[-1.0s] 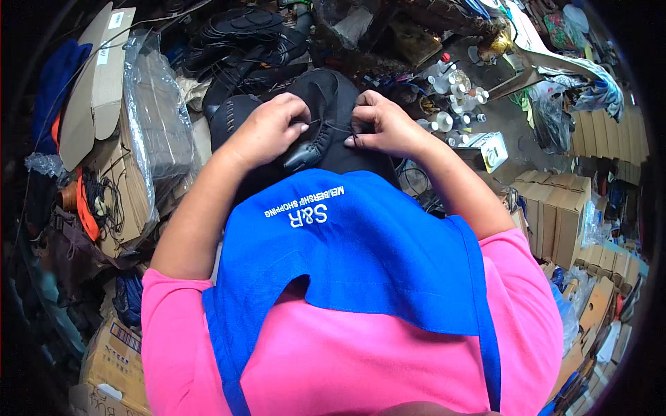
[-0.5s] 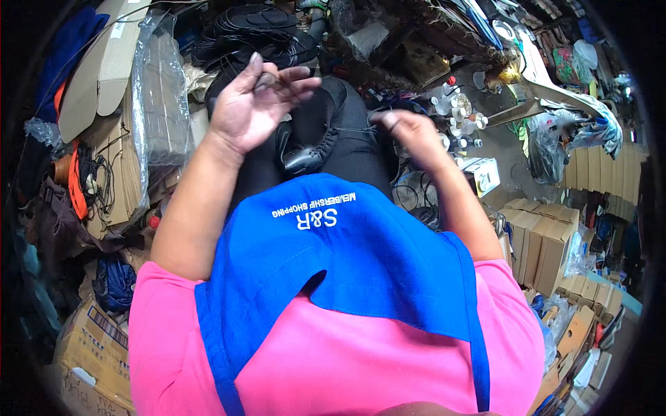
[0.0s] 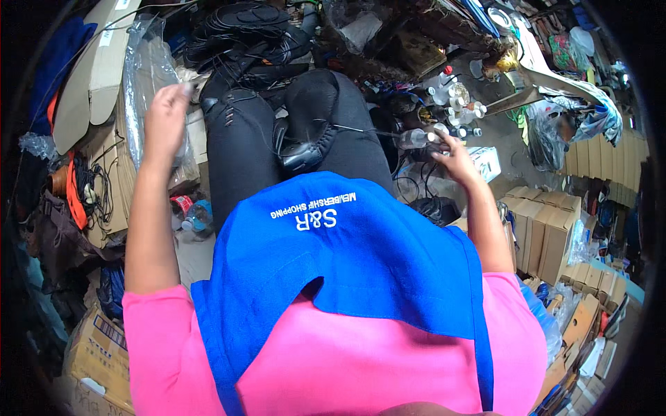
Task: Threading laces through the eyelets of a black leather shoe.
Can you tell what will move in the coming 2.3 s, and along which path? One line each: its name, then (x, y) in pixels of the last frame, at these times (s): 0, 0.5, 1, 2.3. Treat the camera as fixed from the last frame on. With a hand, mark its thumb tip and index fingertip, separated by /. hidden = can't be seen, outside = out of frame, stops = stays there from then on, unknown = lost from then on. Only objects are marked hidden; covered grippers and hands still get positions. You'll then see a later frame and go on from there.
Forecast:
black leather shoe: (308, 130) (319, 117) (304, 134) (302, 131)
thin black lace: (359, 130) (360, 127) (368, 126) (332, 120)
left hand: (205, 84)/(207, 88) (318, 164)/(313, 138) (303, 119)/(302, 98) (325, 110)/(330, 101)
right hand: (435, 155)/(432, 130) (334, 111)/(347, 86) (444, 110)/(442, 111) (352, 131)/(346, 121)

